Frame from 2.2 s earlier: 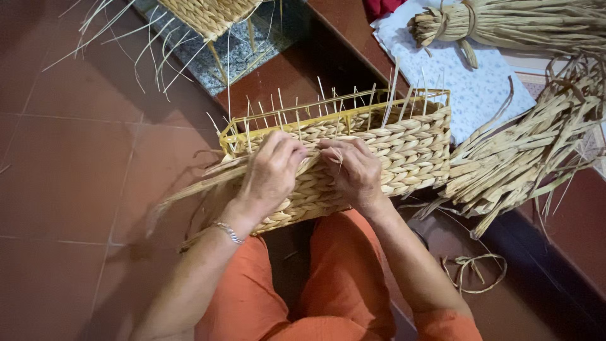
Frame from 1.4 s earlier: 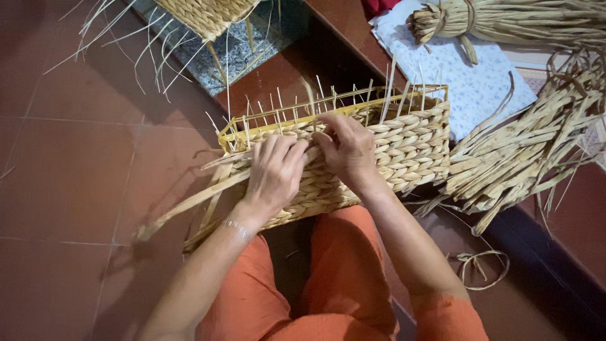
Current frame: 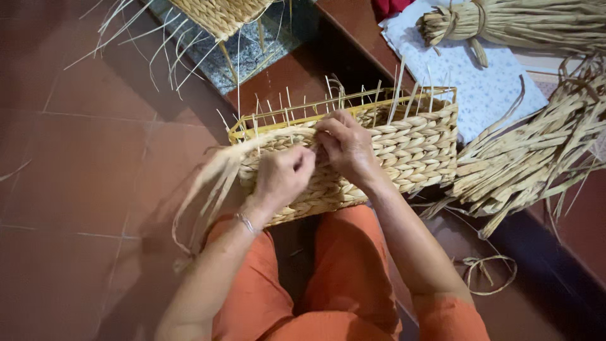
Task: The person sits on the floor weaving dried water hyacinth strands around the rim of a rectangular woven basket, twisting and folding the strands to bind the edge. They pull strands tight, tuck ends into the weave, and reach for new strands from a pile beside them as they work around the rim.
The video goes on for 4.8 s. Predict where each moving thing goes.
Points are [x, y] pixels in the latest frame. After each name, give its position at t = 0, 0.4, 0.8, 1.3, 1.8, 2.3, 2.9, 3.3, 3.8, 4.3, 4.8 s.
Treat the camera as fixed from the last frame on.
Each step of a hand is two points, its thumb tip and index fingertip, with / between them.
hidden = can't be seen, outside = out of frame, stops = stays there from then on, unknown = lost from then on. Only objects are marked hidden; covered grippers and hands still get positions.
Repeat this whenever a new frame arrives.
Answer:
rectangular woven basket with yellow frame: [345, 155] [349, 150] [342, 146] [342, 148] [331, 149] [333, 151] [339, 149] [334, 149] [327, 148] [335, 148] [319, 140]
water hyacinth weaving strands: [232, 159] [276, 180] [268, 177] [261, 173] [246, 162] [203, 163] [206, 154] [244, 164] [232, 169] [254, 161] [231, 142]
left hand: [310, 152]/[311, 163] [267, 154]/[265, 134] [246, 161]/[244, 156] [236, 179]/[232, 174] [230, 181]/[238, 163] [269, 152]/[270, 138] [287, 158]/[289, 158] [230, 158]/[221, 148] [223, 170]/[210, 170] [260, 180]/[250, 175] [226, 139]/[218, 128]
right hand: [321, 132]/[318, 127] [311, 145]/[309, 138] [307, 129]/[309, 130] [304, 122]/[311, 109] [302, 144]/[288, 129] [299, 140]/[296, 134] [292, 133]/[290, 127] [281, 141]/[283, 139] [274, 132]/[278, 129] [286, 148]/[275, 133] [263, 143]/[261, 134]

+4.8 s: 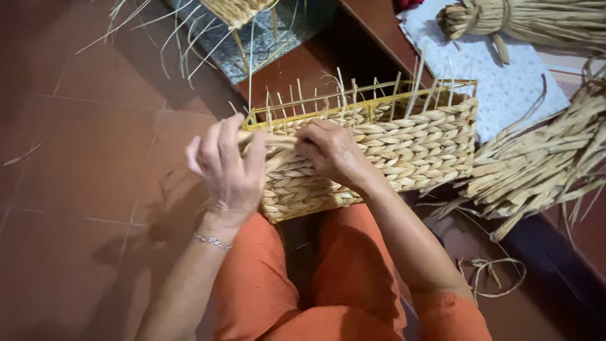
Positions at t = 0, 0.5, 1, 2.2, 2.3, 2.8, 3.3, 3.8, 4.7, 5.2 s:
rectangular woven basket with yellow frame: [362, 149] [360, 149] [353, 146] [347, 144] [345, 145] [346, 146] [351, 153] [345, 150] [337, 150] [329, 151]
water hyacinth weaving strands: [270, 147] [247, 138] [268, 170] [247, 168] [248, 171] [217, 157] [225, 174] [216, 159] [245, 165] [238, 164]
left hand: [267, 145]/[262, 134] [286, 146]/[288, 142] [264, 162]/[254, 139] [265, 201]/[256, 184] [251, 199]/[250, 187] [269, 186]/[272, 171] [276, 144]/[271, 142] [277, 175]/[278, 167] [248, 179]/[237, 173] [248, 174]/[239, 171]
right hand: [301, 148]/[300, 139] [299, 143]/[299, 134] [291, 154]/[285, 145] [279, 141]/[270, 138] [287, 142]/[268, 132] [286, 150]/[278, 140] [290, 153]/[284, 147] [275, 145]/[272, 143] [265, 143]/[267, 132] [256, 175]/[245, 159]

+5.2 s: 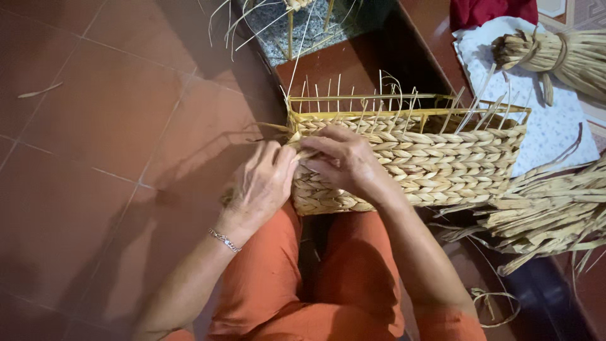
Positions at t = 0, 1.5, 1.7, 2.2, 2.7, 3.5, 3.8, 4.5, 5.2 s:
rectangular woven basket with yellow frame: [405, 155] [372, 139] [370, 140] [370, 142] [366, 136] [347, 131] [342, 128] [325, 127] [341, 128]
water hyacinth weaving strands: [292, 147] [257, 186] [254, 188] [268, 187] [273, 179] [252, 166] [249, 165] [235, 155] [253, 165]
left hand: [297, 160]/[290, 155] [279, 113]/[284, 104] [276, 113]/[281, 103] [274, 120]/[274, 116] [255, 123]/[261, 122] [240, 145]/[229, 127] [150, 123]/[170, 125] [232, 156]/[233, 154] [235, 146]/[231, 143]
right hand: [310, 164]/[304, 143] [275, 134]/[279, 122] [273, 138]/[279, 125] [313, 122]/[315, 100] [295, 131]/[295, 125] [292, 132]/[308, 106] [296, 129]/[307, 104] [261, 135]/[261, 123] [268, 133]/[275, 128]

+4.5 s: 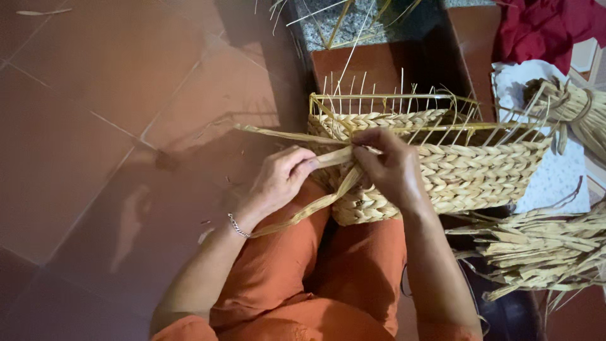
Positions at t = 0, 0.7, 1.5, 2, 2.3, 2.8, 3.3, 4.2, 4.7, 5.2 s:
rectangular woven basket with yellow frame: [428, 161] [437, 163] [438, 167] [440, 169] [438, 171] [417, 187] [460, 272] [541, 301] [535, 291] [502, 279]
water hyacinth weaving strands: [322, 163] [337, 176] [352, 146] [340, 149] [343, 147] [386, 182] [459, 277] [565, 316] [561, 309] [530, 275]
left hand: [316, 162]/[315, 160] [322, 153]/[320, 150] [369, 176]/[349, 160] [330, 155]/[335, 155] [335, 148]/[335, 134] [320, 177]/[319, 151] [372, 280]/[362, 244] [552, 336]/[580, 302] outside [533, 299]/[524, 293]
right hand: [357, 151]/[358, 139] [358, 148]/[367, 145] [362, 150]/[369, 144] [360, 160]/[374, 147] [364, 161]/[385, 160] [468, 176]/[516, 176] [574, 298]/outside [586, 301]/outside [588, 308]/outside [581, 303]/[575, 292]

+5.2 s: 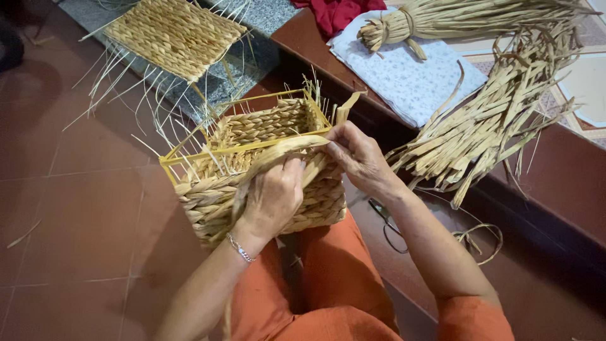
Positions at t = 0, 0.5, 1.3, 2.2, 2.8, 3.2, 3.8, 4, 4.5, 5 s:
rectangular woven basket with yellow frame: [260, 170] [262, 168] [255, 164] [250, 163] [252, 161] [250, 165] [253, 158] stops
water hyacinth weaving strands: [279, 153] [279, 170] [281, 182] [273, 183] [257, 157] [242, 181] [282, 178] [274, 186] [263, 185] [248, 180]
left hand: [301, 167]/[299, 168] [311, 167]/[315, 158] [250, 180]/[255, 171] [282, 220]/[278, 209] [272, 187]/[278, 177] [291, 145]/[285, 130] [277, 178]/[267, 149] [266, 176]/[257, 163] [243, 181]/[231, 178] [269, 193]/[267, 177]
right hand: [328, 145]/[326, 141] [324, 146]/[325, 139] [308, 142]/[308, 143] [303, 150]/[296, 141] [305, 152]/[308, 143] [308, 150]/[309, 142] [309, 160]/[297, 152] [294, 148]/[296, 146] [297, 140]/[303, 127] [303, 147]/[291, 141]

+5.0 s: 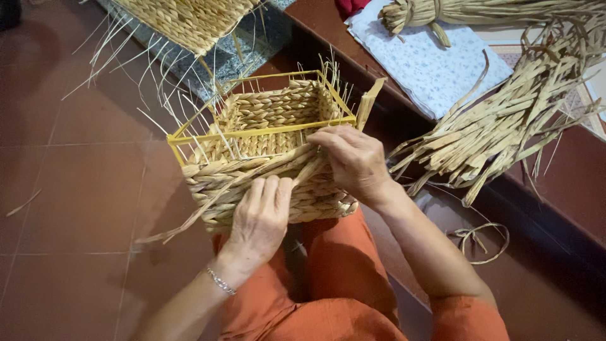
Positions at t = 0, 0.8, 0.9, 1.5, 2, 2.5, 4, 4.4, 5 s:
rectangular woven basket with yellow frame: [268, 152] [270, 149] [271, 148] [272, 136] [272, 126] [271, 122] [269, 128] [272, 127] [273, 133]
water hyacinth weaving strands: [265, 175] [277, 146] [285, 143] [315, 138] [296, 141] [295, 141] [283, 145] [288, 144] [272, 165]
left hand: [285, 189]/[284, 172] [245, 132]/[244, 127] [260, 135]/[259, 122] [302, 159]/[313, 135] [261, 91]/[273, 78] [308, 109]/[317, 110] [282, 108]/[279, 111] [297, 101]/[300, 104] [291, 107]/[303, 111]
right hand: [327, 143]/[315, 136] [316, 158]/[313, 150] [318, 162]/[317, 153] [322, 164]/[321, 150] [309, 145]/[320, 142] [318, 137]/[318, 127] [310, 121]/[320, 105] [321, 123]/[315, 103] [363, 122]/[377, 102]

